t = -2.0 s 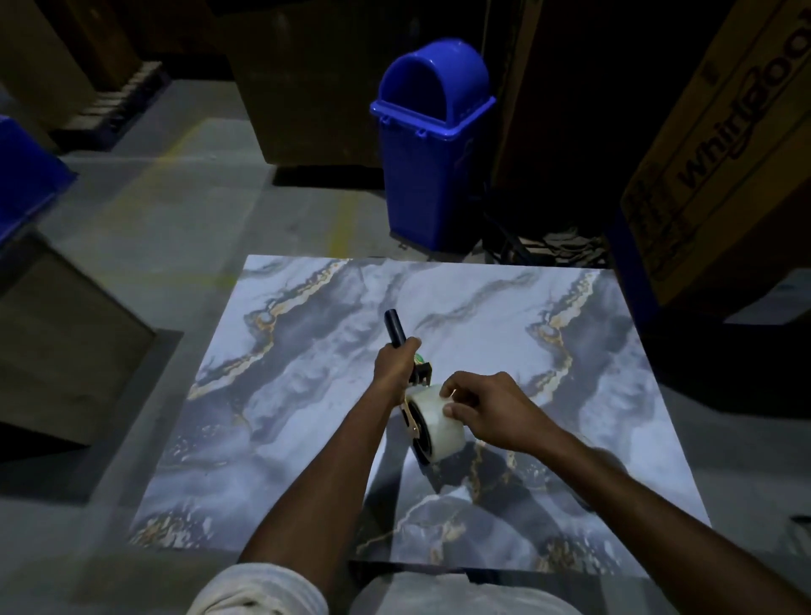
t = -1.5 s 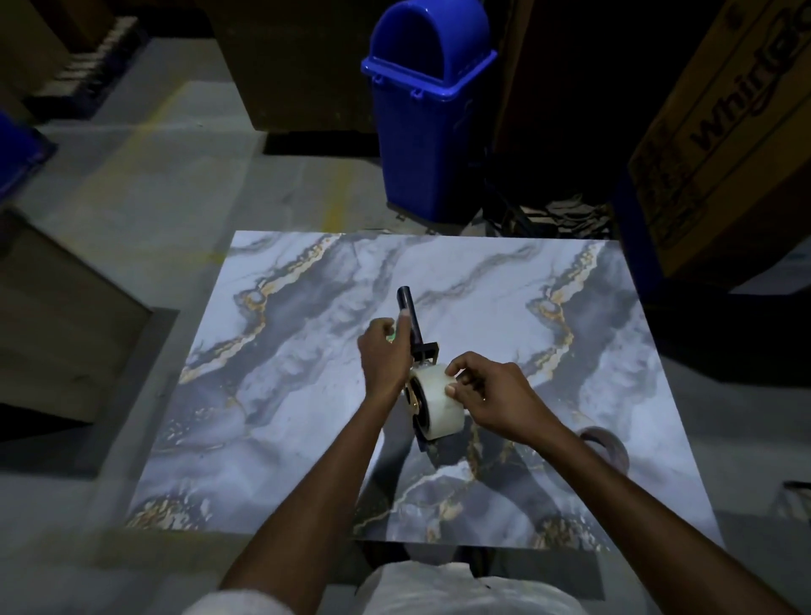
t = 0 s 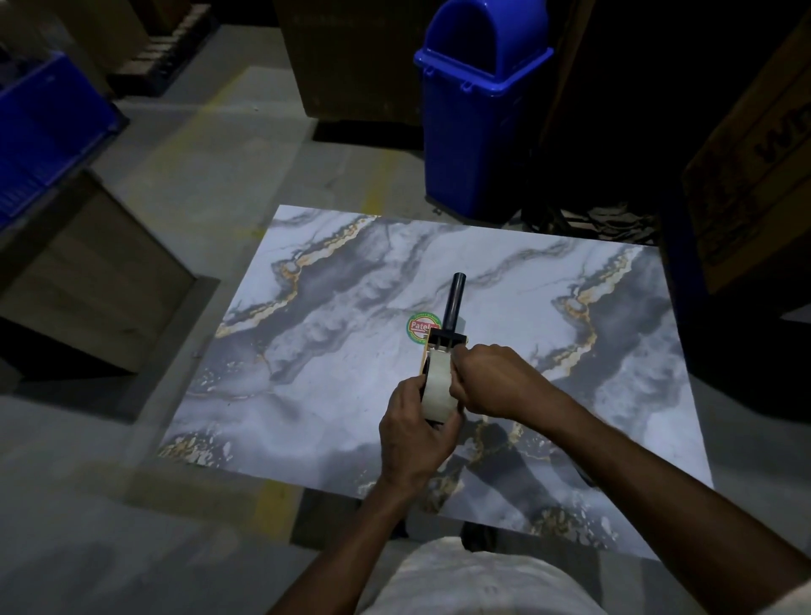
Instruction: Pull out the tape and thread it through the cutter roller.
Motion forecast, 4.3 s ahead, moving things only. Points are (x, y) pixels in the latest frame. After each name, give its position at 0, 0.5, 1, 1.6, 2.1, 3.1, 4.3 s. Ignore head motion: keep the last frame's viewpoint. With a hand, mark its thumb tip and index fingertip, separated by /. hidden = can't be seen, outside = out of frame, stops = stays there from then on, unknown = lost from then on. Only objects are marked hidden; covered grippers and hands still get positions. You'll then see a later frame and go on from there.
yellow and black tape dispenser with clear tape roll: (441, 368) (439, 370) (435, 369) (437, 374) (436, 376) (430, 373) (418, 369)
left hand: (459, 407)/(430, 384) (463, 410)/(426, 383) (458, 408)/(422, 383) (456, 413)/(424, 392) (456, 420)/(426, 395) (449, 419)/(418, 392) (410, 304)/(419, 335)
right hand: (456, 374)/(463, 362) (456, 367)/(461, 353) (449, 376)/(455, 378) (470, 386)/(468, 390) (455, 388)/(465, 378) (437, 372)/(444, 376) (423, 406)/(422, 405)

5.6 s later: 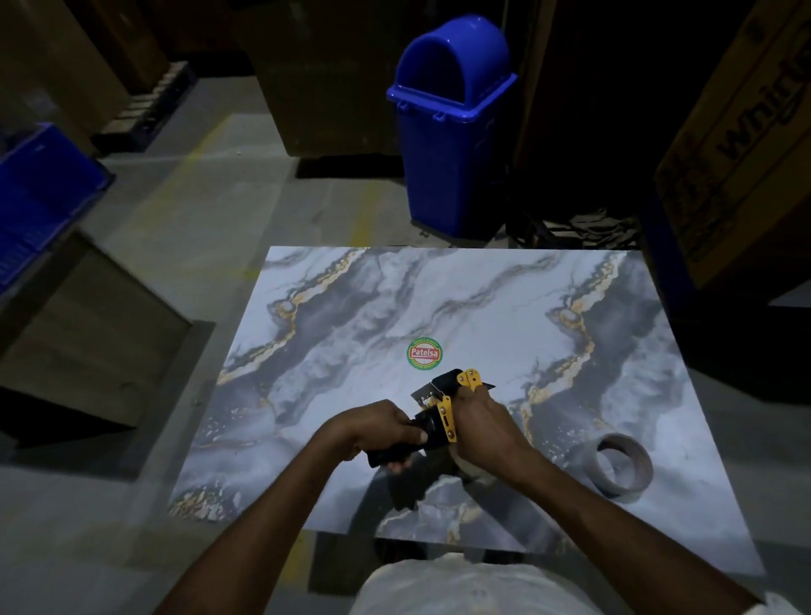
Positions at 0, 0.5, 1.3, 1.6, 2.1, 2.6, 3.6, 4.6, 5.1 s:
yellow and black tape dispenser with clear tape roll: (444, 412) (461, 402) (456, 392) (451, 383) (456, 380) (454, 380) (443, 378) (402, 366) (409, 362)
left hand: (421, 437)/(414, 447) (444, 441)/(428, 443) (443, 430)/(435, 432) (435, 425)/(430, 425) (460, 473)/(448, 450) (449, 457)/(437, 442) (438, 447)/(428, 445) (403, 405)/(401, 416) (396, 398)/(396, 401)
right hand: (464, 427)/(453, 410) (481, 429)/(475, 411) (468, 399)/(464, 397) (468, 379)/(467, 380) (463, 371)/(468, 374) (475, 368)/(474, 371) (452, 362)/(459, 373) (398, 379)/(403, 386) (427, 325)/(433, 342)

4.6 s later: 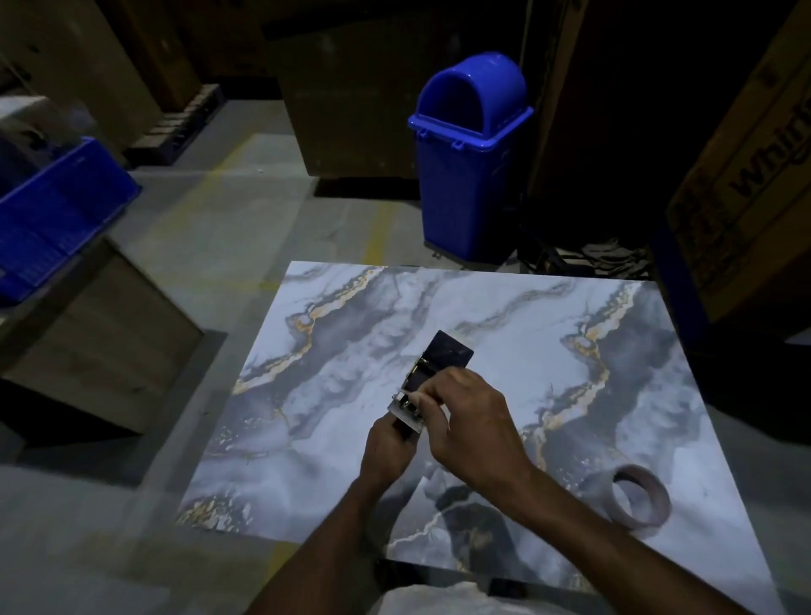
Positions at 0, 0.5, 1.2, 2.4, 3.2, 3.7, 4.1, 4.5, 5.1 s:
yellow and black tape dispenser with clear tape roll: (419, 384) (427, 381) (420, 365) (433, 345) (439, 341) (446, 342) (456, 334) stops
left hand: (417, 424)/(413, 435) (409, 416)/(409, 420) (413, 400)/(406, 403) (425, 384)/(419, 383) (431, 384)/(424, 383) (425, 383)/(425, 400) (426, 346)/(444, 383) (429, 346)/(446, 379) (451, 342)/(438, 398)
right hand: (420, 395)/(424, 403) (450, 345)/(455, 361) (433, 349)/(434, 360) (465, 295)/(472, 313) (474, 293)/(478, 311) (477, 293)/(478, 306) (486, 290)/(484, 297) (481, 285)/(478, 292) (475, 286)/(473, 294)

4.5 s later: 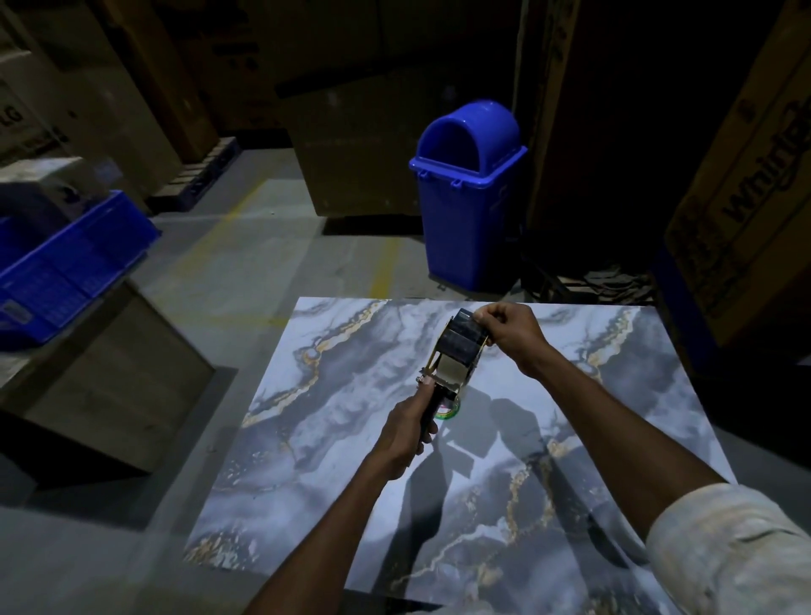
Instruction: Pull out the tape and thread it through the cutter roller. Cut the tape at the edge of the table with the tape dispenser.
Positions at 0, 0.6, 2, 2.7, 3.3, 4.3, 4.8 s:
yellow and black tape dispenser with clear tape roll: (454, 358) (450, 360) (503, 398) (515, 450) (564, 510) (560, 558) (568, 564)
left hand: (428, 374)/(447, 407) (448, 370)/(440, 426) (490, 388)/(508, 455) (444, 462)/(441, 518) (489, 440)/(493, 473) (509, 550)/(503, 572) (518, 559)/(527, 610)
right hand: (477, 314)/(475, 322) (472, 316)/(470, 323) (503, 426)/(490, 469) (484, 499)/(477, 491) (570, 592)/(565, 581) outside/(605, 612) outside

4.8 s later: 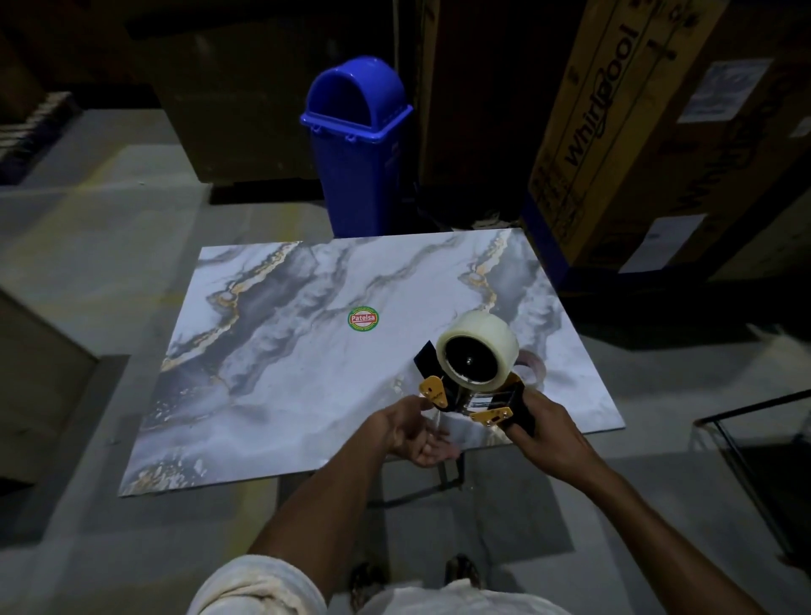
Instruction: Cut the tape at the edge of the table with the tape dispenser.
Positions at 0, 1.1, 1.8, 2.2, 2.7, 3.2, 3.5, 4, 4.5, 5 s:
yellow and black tape dispenser with clear tape roll: (469, 380) (490, 395) (495, 475) (470, 497) (452, 534) (454, 542) (459, 516) (452, 520) (453, 514) (447, 511)
left hand: (437, 406)/(446, 436) (434, 367)/(417, 372) (466, 413)/(459, 412) (455, 426)/(452, 426) (447, 428)/(448, 430) (439, 431)/(442, 434) (443, 430)/(442, 431) (440, 432)/(445, 438) (454, 442)/(442, 425) (458, 432)/(421, 426)
right hand: (502, 423)/(504, 408) (508, 454)/(508, 446) (508, 540)/(514, 537) (488, 557)/(488, 555) (493, 581)/(492, 561) (484, 569)/(476, 554) (472, 570)/(466, 567) (471, 577)/(468, 579) (463, 570)/(462, 570) (466, 567)/(463, 566)

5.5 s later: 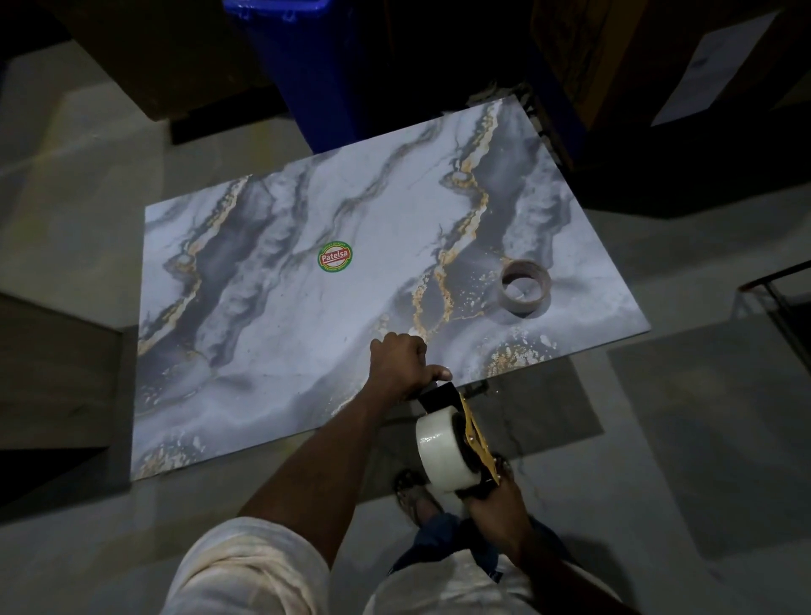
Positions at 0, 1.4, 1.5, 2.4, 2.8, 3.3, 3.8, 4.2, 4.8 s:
yellow and black tape dispenser with clear tape roll: (456, 444) (465, 457) (466, 458) (462, 455) (460, 441) (453, 430) (463, 434) (461, 436) (476, 447)

